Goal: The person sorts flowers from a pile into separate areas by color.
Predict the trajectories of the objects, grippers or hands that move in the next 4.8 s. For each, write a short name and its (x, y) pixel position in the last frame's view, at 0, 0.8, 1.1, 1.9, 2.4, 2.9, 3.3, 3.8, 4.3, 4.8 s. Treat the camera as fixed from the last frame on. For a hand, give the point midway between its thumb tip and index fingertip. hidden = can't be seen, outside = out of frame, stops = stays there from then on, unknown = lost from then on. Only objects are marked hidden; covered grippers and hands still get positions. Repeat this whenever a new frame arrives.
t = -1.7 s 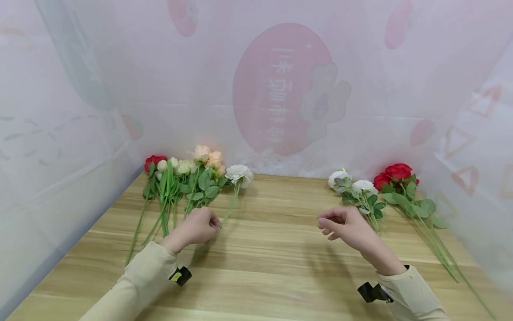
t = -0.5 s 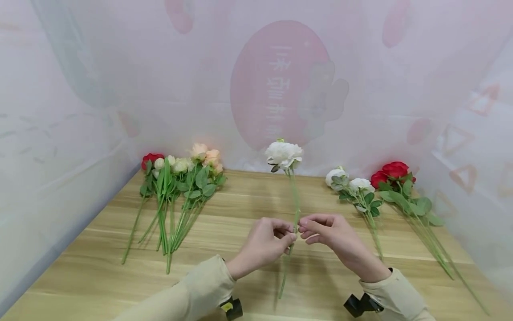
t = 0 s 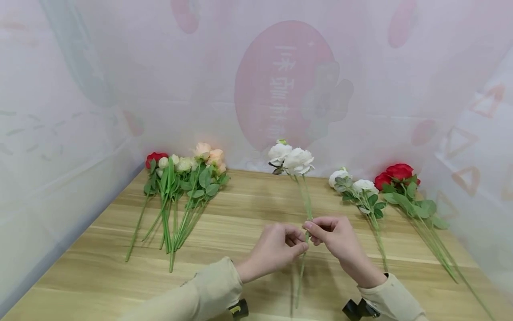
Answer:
white flower sprig: (305, 193) (357, 182) (369, 183) (365, 196) stops
left hand: (300, 244) (240, 223) (237, 224) (234, 229) (228, 223) (225, 217) (228, 215) (190, 207) (183, 213) (178, 215)
right hand: (298, 225) (351, 208) (365, 205) (372, 221) (363, 207) (334, 209) (314, 216) stops

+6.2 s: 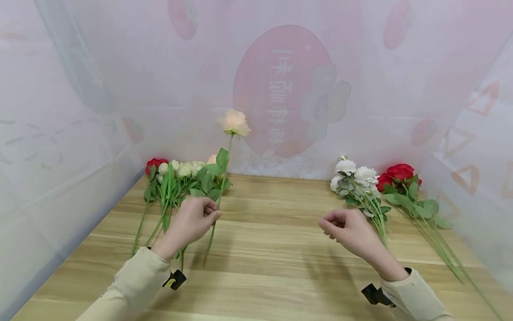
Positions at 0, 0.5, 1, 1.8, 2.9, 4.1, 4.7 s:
peach rose: (224, 174) (241, 182) (256, 190) (279, 214) (317, 209) stops
left hand: (214, 213) (228, 224) (240, 237) (257, 263) (257, 263) (207, 212) (183, 221)
right hand: (313, 223) (307, 227) (297, 232) (264, 238) (321, 223) (308, 217) (306, 223)

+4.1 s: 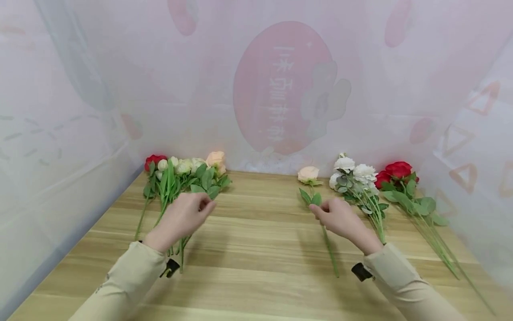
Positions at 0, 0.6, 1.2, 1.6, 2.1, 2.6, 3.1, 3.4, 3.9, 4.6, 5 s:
peach rose with bud: (206, 185) (206, 185) (209, 189) (210, 190) (219, 187) (236, 179) (268, 191) (282, 200) (285, 207) (305, 200) (308, 206)
left hand: (207, 209) (183, 218) (186, 224) (189, 222) (198, 219) (221, 213) (249, 234) (261, 247) (268, 261) (266, 267) (264, 271)
right hand: (307, 214) (305, 220) (303, 222) (301, 222) (301, 223) (295, 228) (285, 231) (279, 227) (270, 234) (300, 221) (314, 221)

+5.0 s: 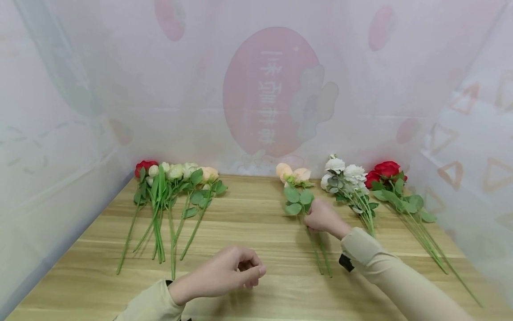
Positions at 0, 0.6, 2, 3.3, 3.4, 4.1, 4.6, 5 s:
large peach rose: (204, 202) (204, 202) (204, 202) (218, 207) (221, 207) (259, 201) (276, 212) (280, 213)
left hand: (257, 273) (253, 273) (188, 232) (200, 236) (203, 236) (241, 242) (255, 260) (257, 264)
right hand: (307, 222) (303, 218) (297, 229) (296, 232) (296, 232) (273, 230) (262, 234) (261, 240)

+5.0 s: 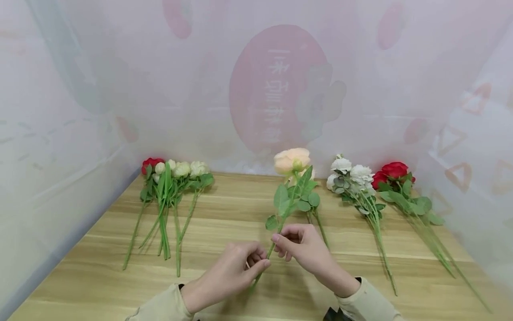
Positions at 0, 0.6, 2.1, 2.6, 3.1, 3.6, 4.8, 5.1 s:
large peach rose: (286, 212) (293, 208) (308, 197) (311, 198) (315, 199) stops
left hand: (262, 263) (260, 261) (237, 252) (236, 252) (236, 252) (221, 237) (181, 214) (181, 217)
right hand: (266, 240) (278, 232) (306, 212) (310, 212) (310, 213) (312, 208) (314, 214) (314, 215)

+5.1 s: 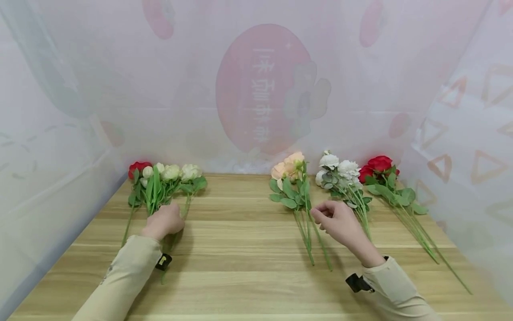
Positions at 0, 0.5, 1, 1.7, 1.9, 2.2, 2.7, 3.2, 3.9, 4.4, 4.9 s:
cream rose: (188, 196) (193, 198) (206, 186) (229, 179) (240, 181) (252, 184) (261, 191) (267, 196) (255, 196) (253, 204) (254, 200)
left hand: (172, 220) (180, 221) (194, 216) (221, 213) (232, 220) (244, 229) (255, 236) (258, 240) (228, 247) (222, 253) (217, 255)
right hand: (305, 211) (305, 212) (304, 214) (296, 218) (291, 221) (275, 225) (252, 225) (254, 228) (252, 218) (250, 218) (252, 213)

